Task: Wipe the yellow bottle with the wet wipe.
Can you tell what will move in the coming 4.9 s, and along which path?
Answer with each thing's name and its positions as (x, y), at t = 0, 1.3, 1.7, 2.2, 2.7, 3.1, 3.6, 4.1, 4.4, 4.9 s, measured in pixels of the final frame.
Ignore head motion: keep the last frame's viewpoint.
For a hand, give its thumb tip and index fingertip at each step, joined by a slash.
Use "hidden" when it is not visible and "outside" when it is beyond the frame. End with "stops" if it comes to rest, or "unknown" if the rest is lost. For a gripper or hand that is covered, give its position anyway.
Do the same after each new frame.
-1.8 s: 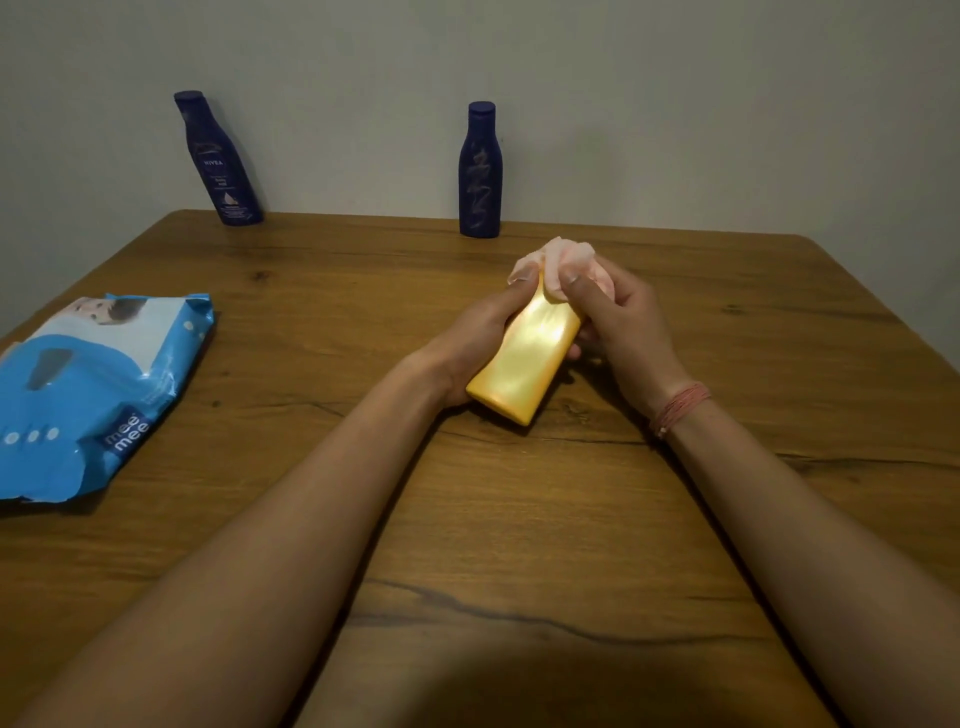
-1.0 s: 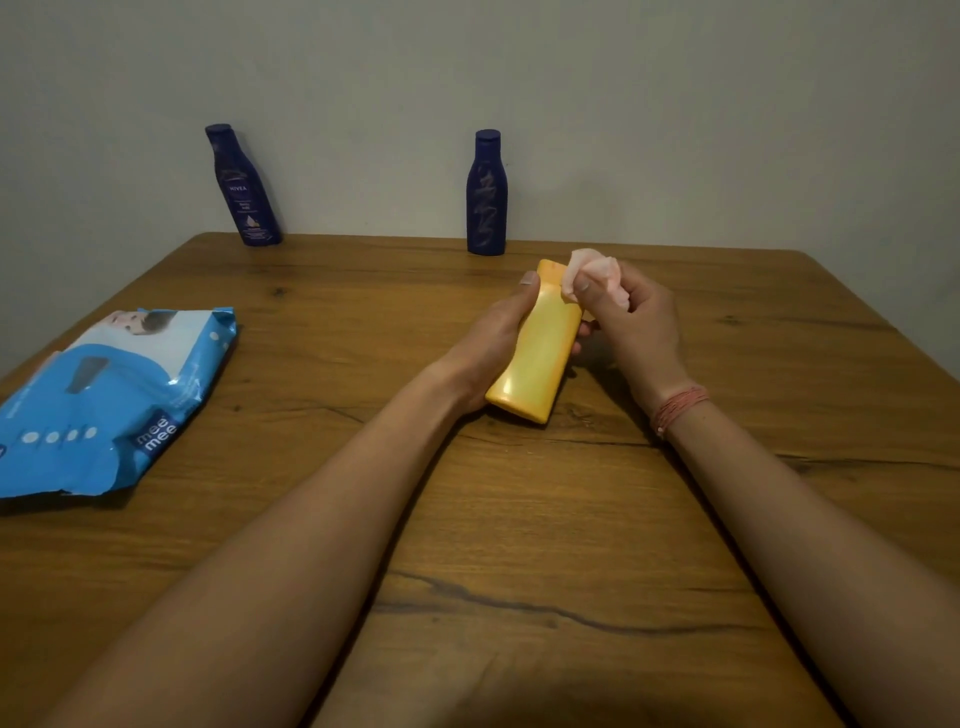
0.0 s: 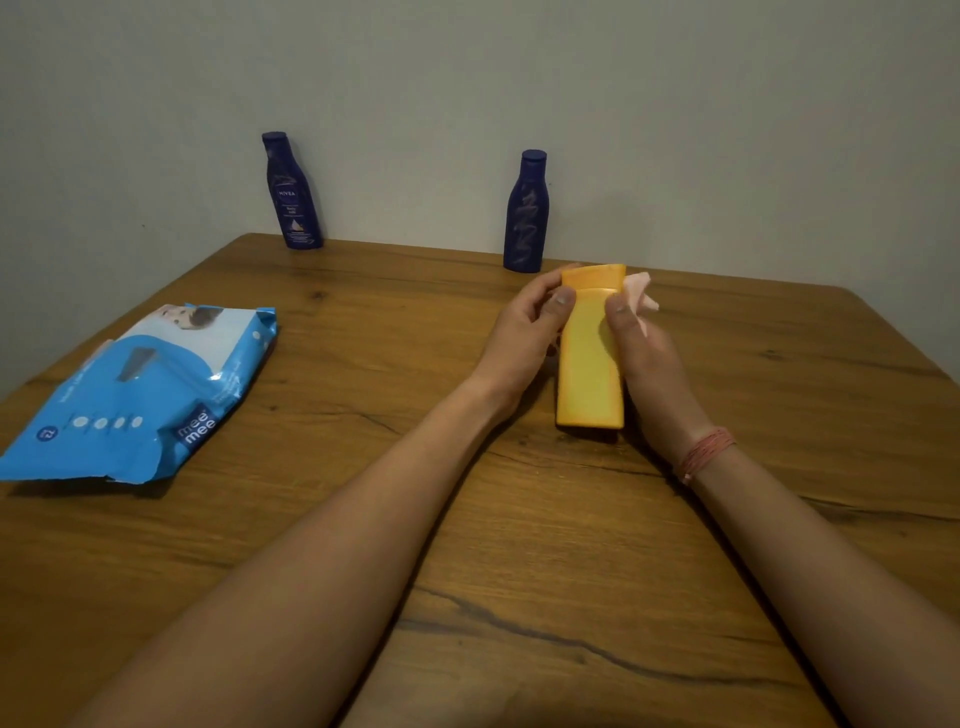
yellow lotion bottle: (591, 347) (506, 316) (484, 324) (504, 332) (517, 335) (516, 334) (525, 337) (534, 338) (511, 331) (527, 338)
pale pink wet wipe: (639, 296) (514, 328) (519, 339) (547, 347) (551, 365) (553, 359) (552, 361) (539, 369) (561, 354) (544, 369)
left hand: (571, 288)/(581, 274) (487, 278)/(540, 295) (445, 292)/(496, 286) (479, 297)/(526, 309) (491, 298)/(534, 311) (491, 297)/(524, 313) (500, 300)/(535, 315) (504, 300)/(540, 315) (489, 290)/(541, 301) (499, 295)/(552, 310)
right hand: (615, 294)/(586, 313) (505, 368)/(511, 301) (510, 377)/(513, 306) (516, 384)/(519, 314) (514, 401)/(517, 326) (514, 404)/(531, 308) (506, 417)/(554, 277) (500, 421)/(556, 266) (510, 403)/(582, 262) (502, 420)/(565, 269)

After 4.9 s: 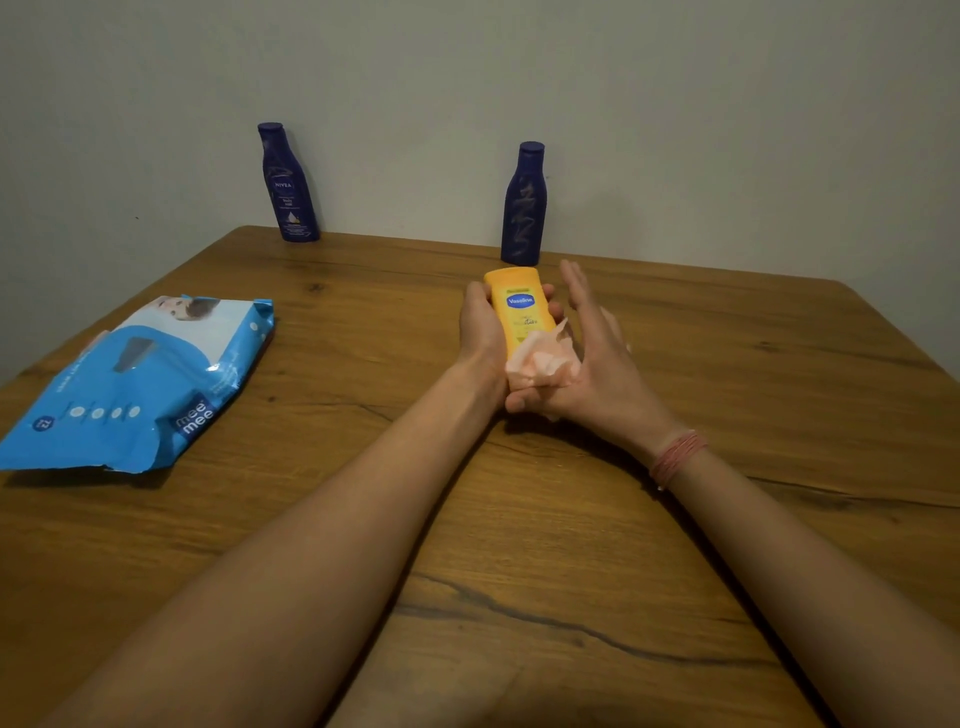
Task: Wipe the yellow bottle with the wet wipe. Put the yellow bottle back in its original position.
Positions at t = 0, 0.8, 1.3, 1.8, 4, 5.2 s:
yellow lotion bottle: (525, 329) (514, 325) (503, 314) (566, 332) (813, 236) (801, 236)
pale pink wet wipe: (543, 359) (556, 350) (589, 325) (588, 303) (849, 333) (666, 300)
left hand: (497, 286)/(550, 301) (485, 284)/(540, 294) (468, 277)/(523, 286) (564, 272)/(581, 266) (807, 188)/(787, 170) (494, 131)/(497, 143)
right hand: (501, 409)/(563, 260) (512, 394)/(576, 259) (560, 331)/(549, 305) (570, 295)/(590, 237) (842, 343)/(891, 327) (678, 293)/(688, 262)

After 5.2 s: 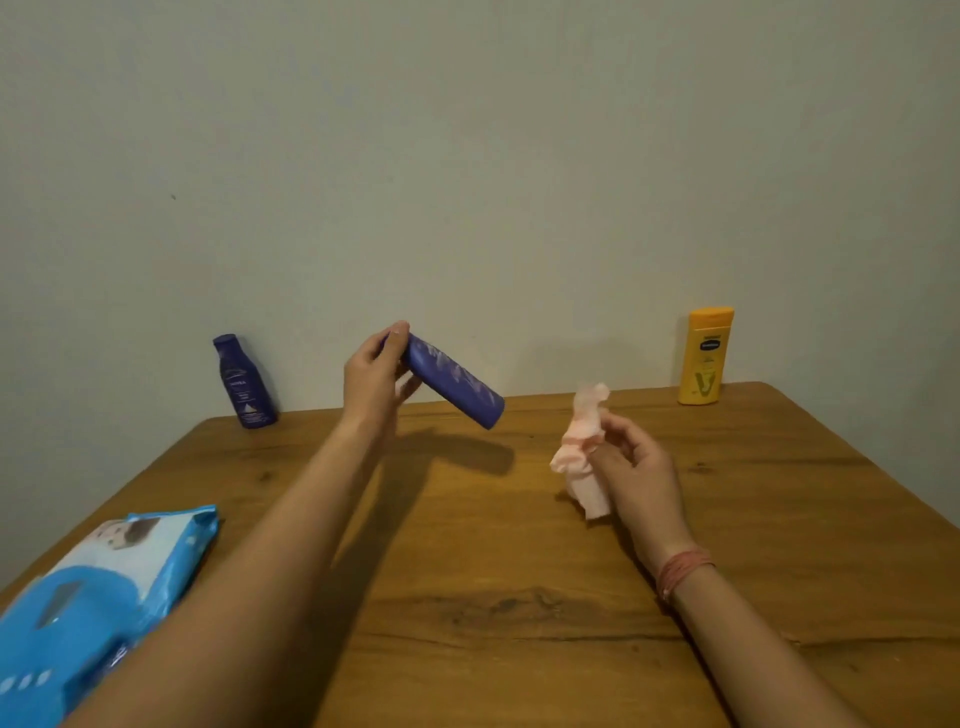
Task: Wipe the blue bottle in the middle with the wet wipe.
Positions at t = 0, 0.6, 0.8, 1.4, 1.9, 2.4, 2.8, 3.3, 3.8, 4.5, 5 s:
pale pink wet wipe: (582, 449) (465, 483) (422, 535) (427, 517) (448, 499) (430, 509) (467, 463) (441, 515) (439, 502) (458, 475) (456, 470)
dark blue lotion bottle: (446, 377) (459, 510) (446, 482) (447, 493) (448, 499) (429, 490) (458, 474) (437, 479) (441, 485) (454, 480) (488, 477)
left hand: (401, 328)/(410, 332) (418, 427)/(455, 435) (403, 423)/(438, 429) (403, 424)/(439, 432) (399, 426)/(434, 435) (383, 428)/(409, 439) (427, 427)/(428, 421) (390, 430)/(410, 436) (390, 431)/(409, 439) (409, 437)/(418, 417) (467, 436)/(486, 434)
right hand: (591, 440)/(593, 411) (489, 505)/(474, 493) (451, 550)/(438, 543) (458, 535)/(438, 510) (466, 530)/(442, 494) (429, 573)/(413, 505) (473, 521)/(460, 463) (434, 574)/(418, 504) (438, 561)/(430, 491) (444, 545)/(451, 481) (446, 525)/(446, 453)

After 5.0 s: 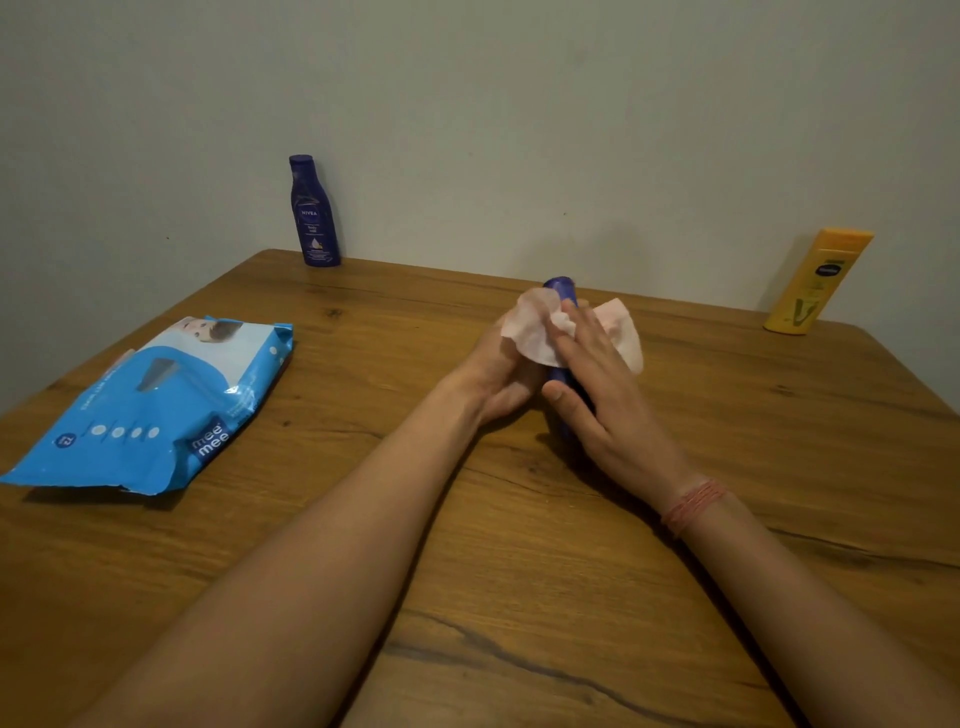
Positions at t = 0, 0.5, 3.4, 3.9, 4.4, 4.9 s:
pale pink wet wipe: (562, 329) (532, 363) (598, 354) (590, 335) (580, 326) (582, 328)
dark blue lotion bottle: (562, 356) (518, 328) (556, 376) (574, 380) (555, 386) (560, 360)
left hand: (563, 305)/(575, 310) (506, 281)/(539, 294) (578, 320)/(580, 321) (567, 305)/(580, 323) (553, 307)/(588, 326) (549, 287)/(561, 285)
right hand: (547, 378)/(550, 312) (518, 411)/(512, 348) (589, 357)/(583, 334) (594, 358)/(584, 340) (585, 354)/(579, 335) (584, 357)/(576, 328)

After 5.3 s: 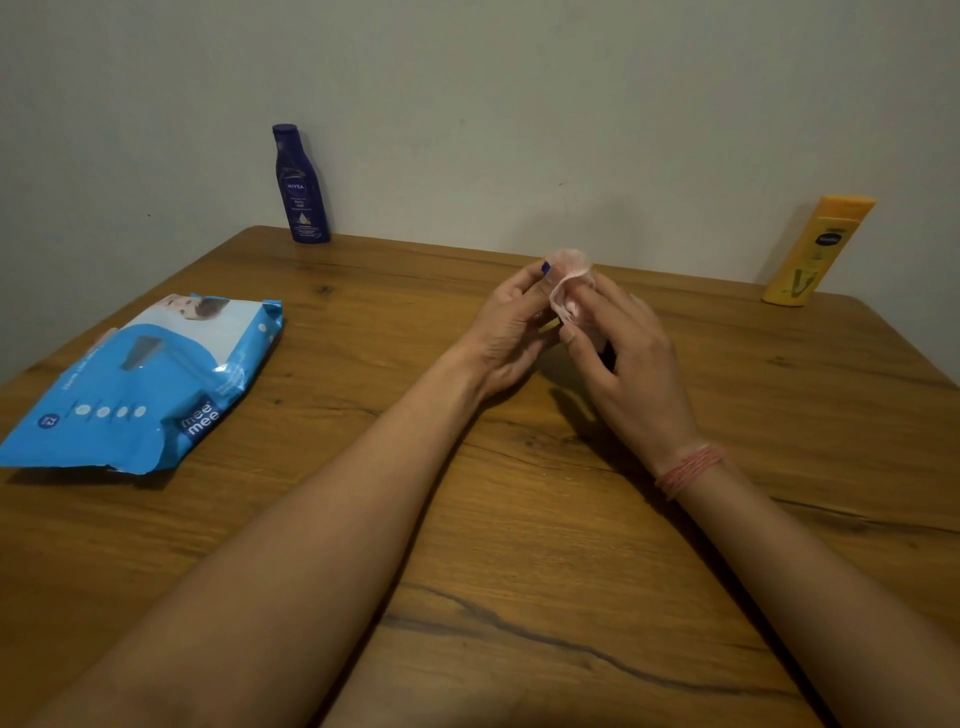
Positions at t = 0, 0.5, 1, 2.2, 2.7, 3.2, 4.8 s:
pale pink wet wipe: (569, 285) (635, 294) (664, 306) (718, 361) (727, 387) (731, 388) hidden
dark blue lotion bottle: (579, 327) (596, 357) (627, 370) (665, 357) (679, 366) (676, 367) (622, 380)
left hand: (564, 282)/(575, 267) (599, 300)/(597, 286) (629, 350)/(661, 327) (684, 378)/(676, 357) (695, 375)/(687, 367) (685, 373)/(684, 371) (656, 324)/(681, 355)
right hand: (569, 322)/(572, 273) (616, 306)/(596, 318) (649, 289)/(612, 295) (714, 267)/(690, 282) (739, 265)/(704, 277) (759, 257)/(704, 280) unknown

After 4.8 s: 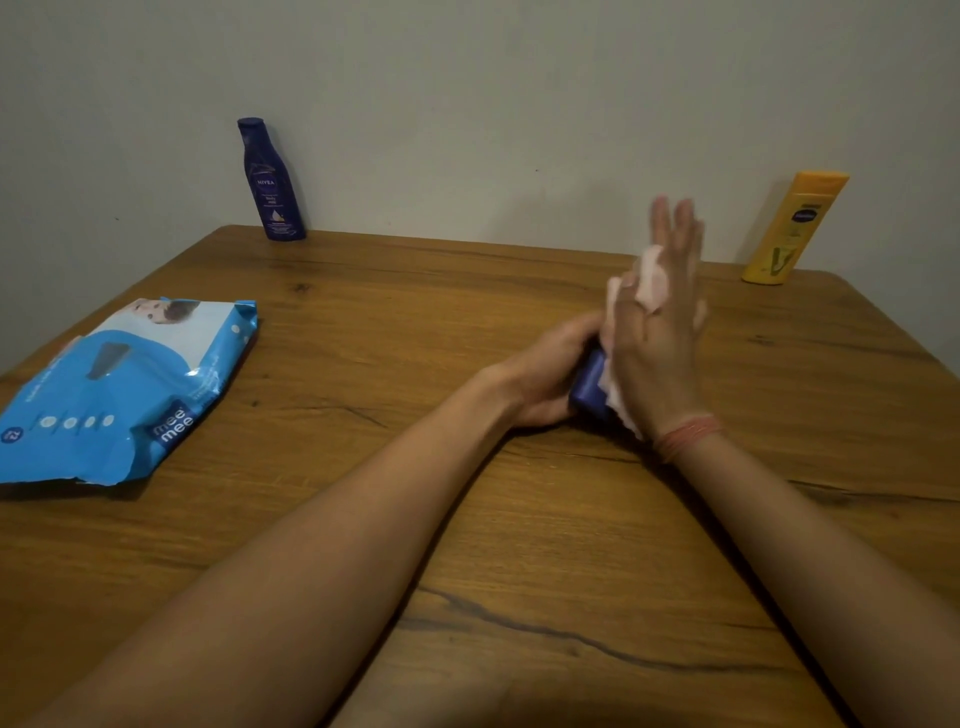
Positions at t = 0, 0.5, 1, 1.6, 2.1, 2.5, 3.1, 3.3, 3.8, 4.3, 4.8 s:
pale pink wet wipe: hidden hidden (632, 269) (629, 266) (568, 301) (526, 327) (597, 282) (519, 341) (611, 280) (611, 266) (653, 262)
dark blue lotion bottle: (603, 365) (601, 352) (598, 341) (587, 343) (558, 318) (529, 302) (586, 332) (522, 295) (566, 327) (577, 343) (596, 336)

